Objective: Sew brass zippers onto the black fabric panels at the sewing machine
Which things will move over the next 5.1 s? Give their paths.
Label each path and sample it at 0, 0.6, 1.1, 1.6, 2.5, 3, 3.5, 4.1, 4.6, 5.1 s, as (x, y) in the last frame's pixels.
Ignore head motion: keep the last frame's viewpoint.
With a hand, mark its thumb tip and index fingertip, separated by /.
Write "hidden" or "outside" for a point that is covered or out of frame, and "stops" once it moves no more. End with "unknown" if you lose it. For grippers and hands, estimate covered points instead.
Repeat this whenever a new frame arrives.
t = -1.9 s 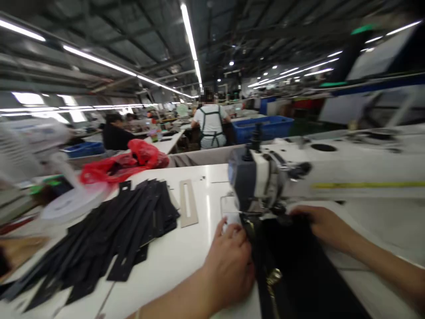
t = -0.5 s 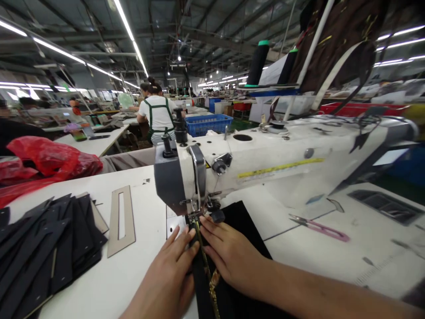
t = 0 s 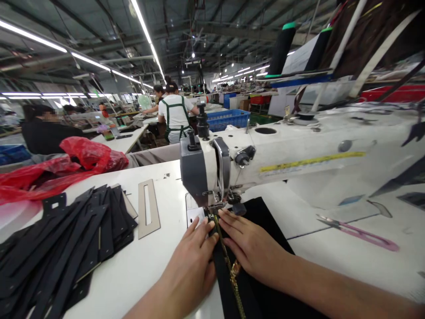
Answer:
black fabric panel with brass zipper: (252, 259) (252, 257) (263, 262) (249, 245) (252, 247) (246, 241) (247, 228) (244, 219) (242, 216) (242, 214)
left hand: (208, 256)/(223, 237) (212, 269)/(227, 256) (221, 315)/(237, 301) (212, 269)/(223, 273) (224, 294)/(225, 293) (220, 284)/(226, 292) (219, 262)/(223, 265) (214, 233)/(219, 235) (211, 234)/(217, 234) (207, 233)/(217, 231)
right hand: (228, 236)/(217, 222) (240, 268)/(223, 249) outside/(240, 311) (253, 291)/(236, 275) (232, 268)/(223, 262) (237, 267)/(222, 247) (229, 247)/(218, 231) (221, 221)/(213, 219) (220, 220)/(224, 213) unknown

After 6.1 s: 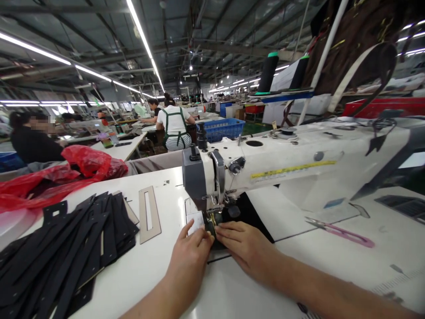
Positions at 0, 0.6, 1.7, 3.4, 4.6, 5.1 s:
black fabric panel with brass zipper: (242, 218) (244, 211) (239, 209) (254, 224) hidden (257, 239)
left hand: (205, 240)/(215, 240) (210, 231)/(217, 230) (208, 228)/(211, 229) (225, 247)/(231, 243) unknown
right hand: (227, 243)/(214, 239) (223, 230)/(212, 228) (222, 219)/(214, 220) (238, 250)/(216, 273) unknown

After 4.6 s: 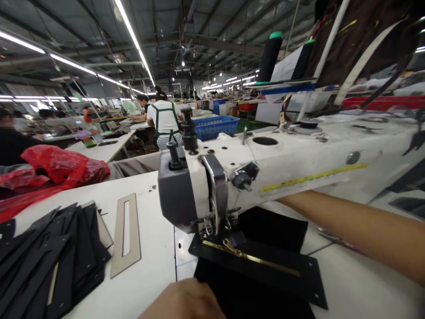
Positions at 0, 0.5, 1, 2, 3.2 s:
black fabric panel with brass zipper: hidden (265, 268) (271, 279) (260, 271) (257, 262)

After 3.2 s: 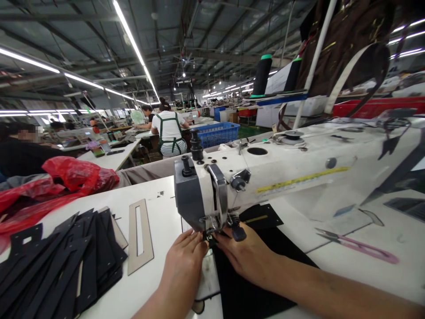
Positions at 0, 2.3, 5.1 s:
left hand: (204, 244)/(210, 246) outside/(19, 305) outside/(223, 314)

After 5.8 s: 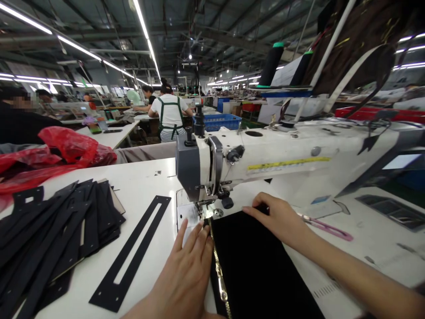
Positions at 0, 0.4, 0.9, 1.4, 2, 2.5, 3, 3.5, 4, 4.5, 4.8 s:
black fabric panel with brass zipper: (256, 270) (263, 276) (260, 274) (259, 274) (253, 271) (257, 277) (257, 287) (253, 261) (256, 255) (259, 258) (258, 284)
slotted black strip with beige backing: (135, 248) (135, 248) (135, 248) (138, 244) (153, 305) (158, 310) (215, 284) (194, 272) (188, 252) (191, 254) (188, 295)
left hand: outside/(218, 241) outside/(218, 234) outside/(216, 232) (159, 281)/(152, 240) outside/(162, 307) (151, 296)/(170, 269) (199, 262)/(212, 248) (198, 263)/(209, 245) unknown
right hand: (245, 208)/(255, 211) (248, 205)/(255, 198) (232, 247)/(221, 224) (229, 257)/(218, 229) (224, 258)/(209, 233) (233, 278)/(218, 242) (231, 283)/(210, 250) (222, 267)/(211, 235) (226, 272)/(219, 232) (230, 273)/(223, 233) (229, 312)/(225, 232)

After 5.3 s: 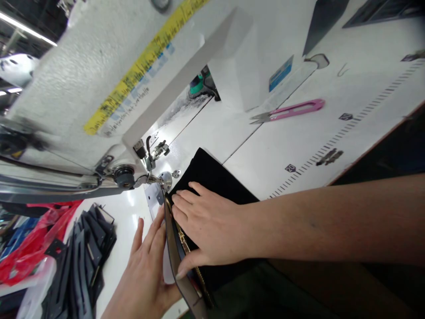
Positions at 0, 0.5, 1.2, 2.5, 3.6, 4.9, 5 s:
black fabric panel with brass zipper: (214, 226) (213, 226) (208, 216) (194, 221) (184, 199) (186, 189) (187, 190)
slotted black strip with beige backing: (177, 257) (183, 255) (174, 244) (173, 241) (167, 220) (168, 210) (169, 211)
left hand: (188, 268)/(174, 217) (199, 289)/(174, 218) (188, 279)/(170, 221) (162, 237)/(166, 222) (151, 223)/(159, 206) (151, 214)/(161, 200) (152, 213)/(161, 199)
right hand: (170, 279)/(177, 211) (182, 249)/(175, 213) (179, 249)/(162, 211) (184, 233)/(158, 227) (182, 212)/(157, 206) (183, 203)/(159, 199) (185, 203)/(160, 199)

